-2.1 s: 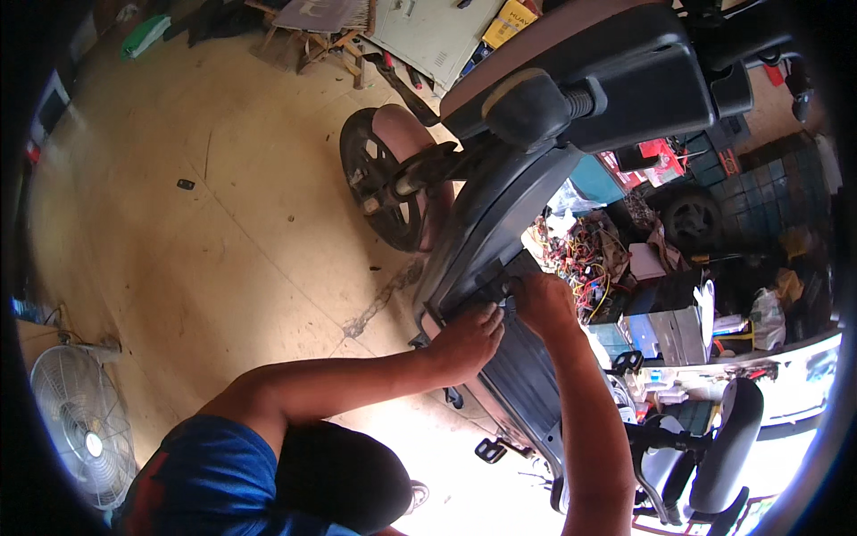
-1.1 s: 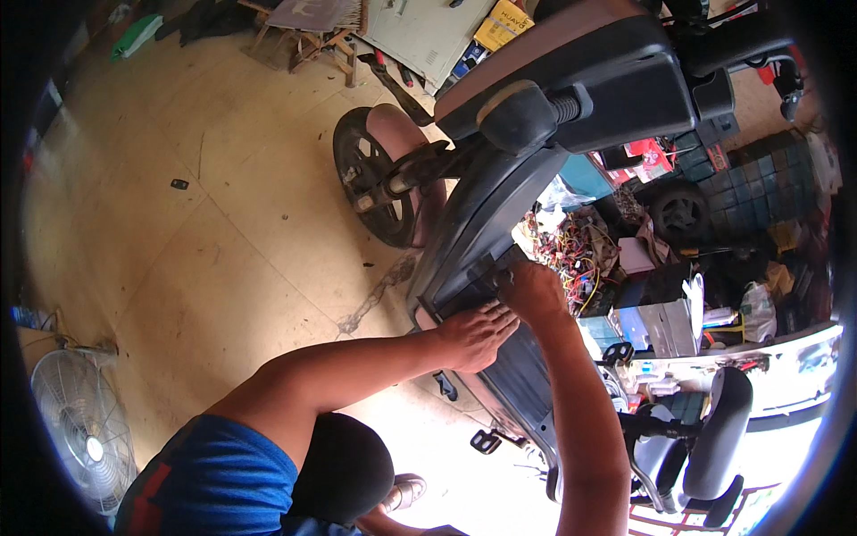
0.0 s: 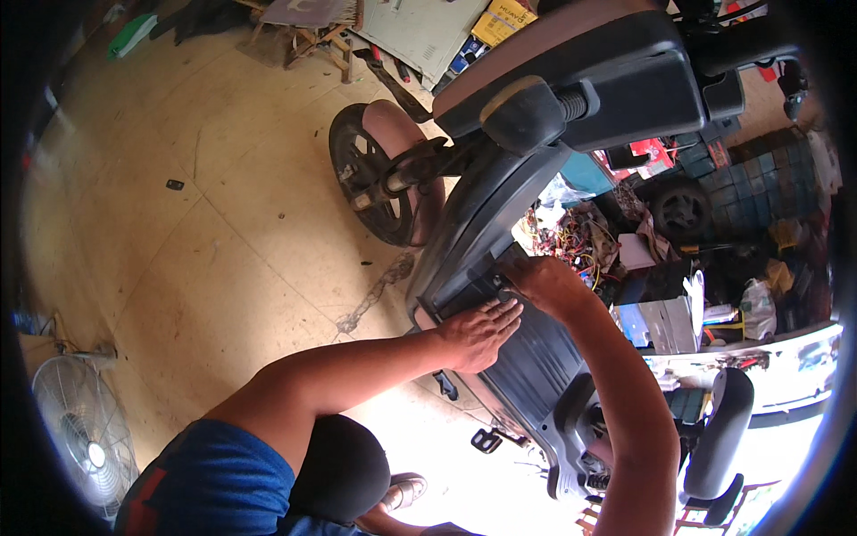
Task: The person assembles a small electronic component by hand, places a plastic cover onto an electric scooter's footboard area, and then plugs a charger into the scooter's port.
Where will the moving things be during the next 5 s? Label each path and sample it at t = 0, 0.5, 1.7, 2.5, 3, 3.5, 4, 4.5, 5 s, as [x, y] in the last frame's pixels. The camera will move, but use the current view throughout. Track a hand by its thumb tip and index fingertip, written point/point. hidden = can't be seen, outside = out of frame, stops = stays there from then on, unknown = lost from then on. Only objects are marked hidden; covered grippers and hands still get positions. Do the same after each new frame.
bunch of keys with black heads: [499, 276] [501, 275] hidden [543, 467] [533, 482] [477, 474] [432, 464] [544, 428] [651, 159]
stubby teal-handled screwdriver: hidden hidden hidden [386, 467] [386, 467] [386, 467] [417, 470] [453, 459] hidden
left hand: [499, 348]/[516, 317] [502, 342]/[521, 310] [500, 344]/[521, 312] [499, 294]/[499, 285] [482, 268]/[493, 269] [443, 413]/[463, 399] [437, 488]/[423, 461] [480, 440]/[483, 434] [460, 438]/[471, 422]
right hand: [513, 283]/[506, 269] [519, 279]/[514, 271] [499, 275]/[511, 279] [539, 474]/[542, 473] [531, 483]/[528, 477] [407, 474]/[405, 468] [418, 468]/[410, 464] [540, 439]/[540, 420] [667, 156]/[655, 152]

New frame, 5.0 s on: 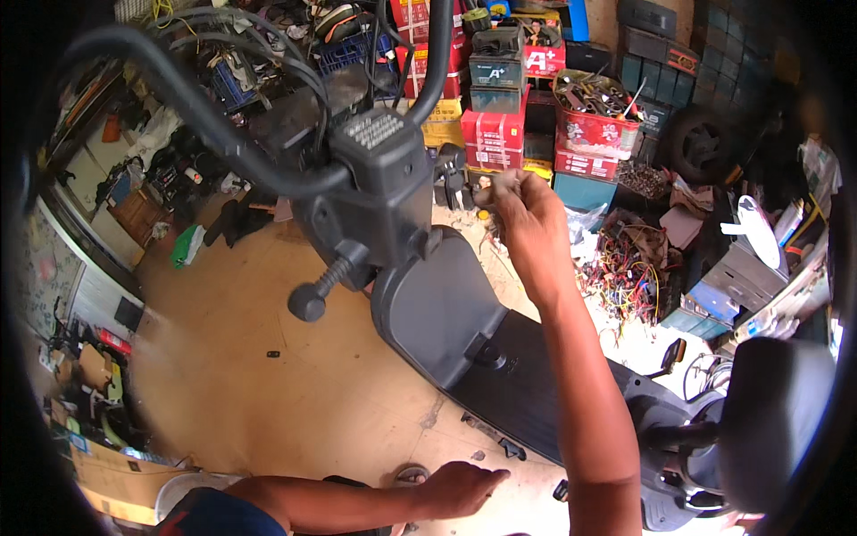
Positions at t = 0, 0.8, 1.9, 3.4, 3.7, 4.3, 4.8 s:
bunch of keys with black heads: [487, 204] [456, 199] hidden hidden hidden hidden hidden
left hand: [489, 489]/[503, 474] outside unknown
right hand: [500, 187]/[491, 193] [446, 184]/[440, 190] unknown

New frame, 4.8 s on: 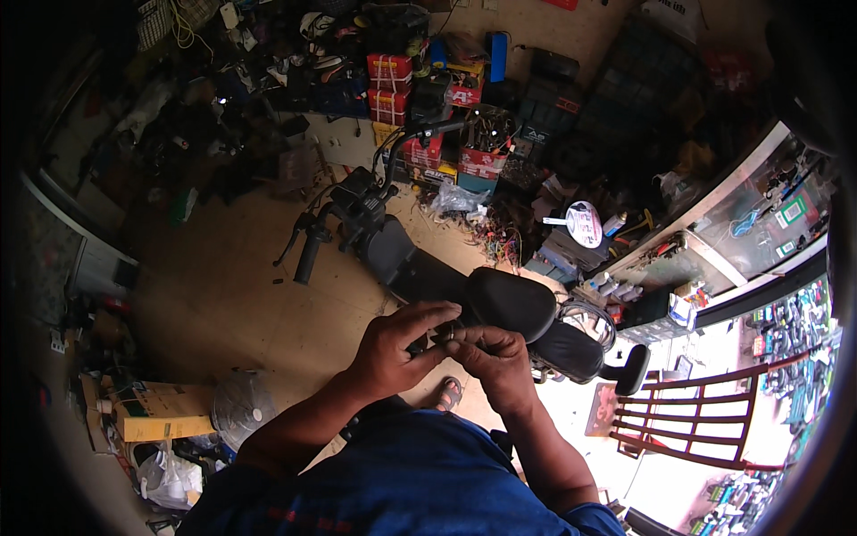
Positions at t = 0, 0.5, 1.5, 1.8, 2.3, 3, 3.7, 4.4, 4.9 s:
bunch of keys with black heads: [447, 334] [448, 332] [458, 336] [463, 334] [436, 349] [441, 339] [436, 300] [444, 308] [450, 329]
left hand: [444, 345]/[456, 314] [444, 342]/[456, 315] [450, 345]/[463, 320] [447, 345]/[458, 323] [429, 347]/[439, 336] [437, 344]/[446, 330] [422, 316]/[430, 297] [429, 315]/[439, 297] [441, 327]/[450, 312]
right hand: [453, 347]/[447, 340] [455, 346]/[446, 339] [467, 336]/[459, 340] [461, 340]/[456, 341] [431, 360]/[435, 348] [441, 356]/[445, 343] [494, 321]/[477, 318] [454, 315]/[449, 307] [458, 324]/[457, 321]

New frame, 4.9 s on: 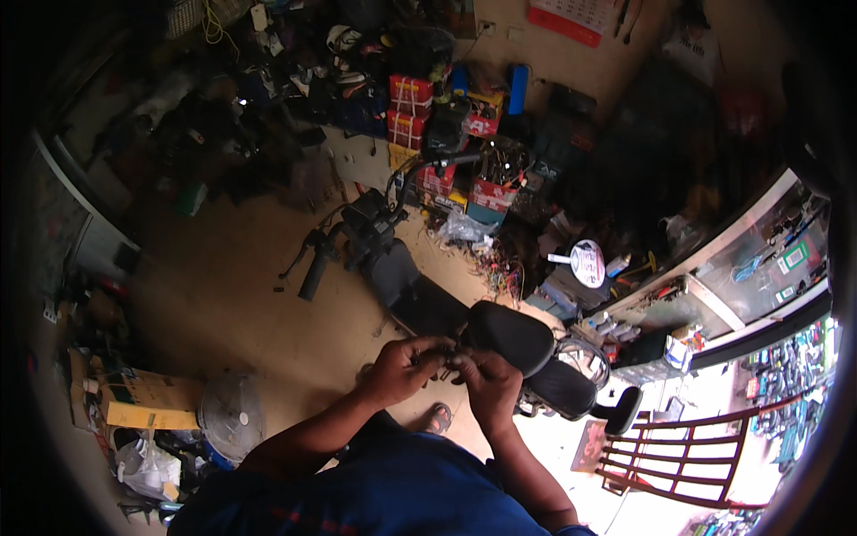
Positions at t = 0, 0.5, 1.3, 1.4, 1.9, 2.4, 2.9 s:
bunch of keys with black heads: [450, 362] [452, 365] [454, 365] [454, 360] [466, 360] [455, 350] [420, 311]
left hand: [441, 359]/[451, 345] [439, 363]/[438, 363] [442, 364]/[438, 365] [444, 365]/[439, 363] [453, 372]/[453, 366] [446, 368]/[444, 360] [410, 315]/[404, 309]
right hand: [458, 358]/[457, 354] [458, 357]/[459, 361] [466, 343]/[461, 359] [469, 344]/[462, 362] [480, 354]/[466, 366] [473, 355]/[469, 353] [436, 329]/[435, 322]

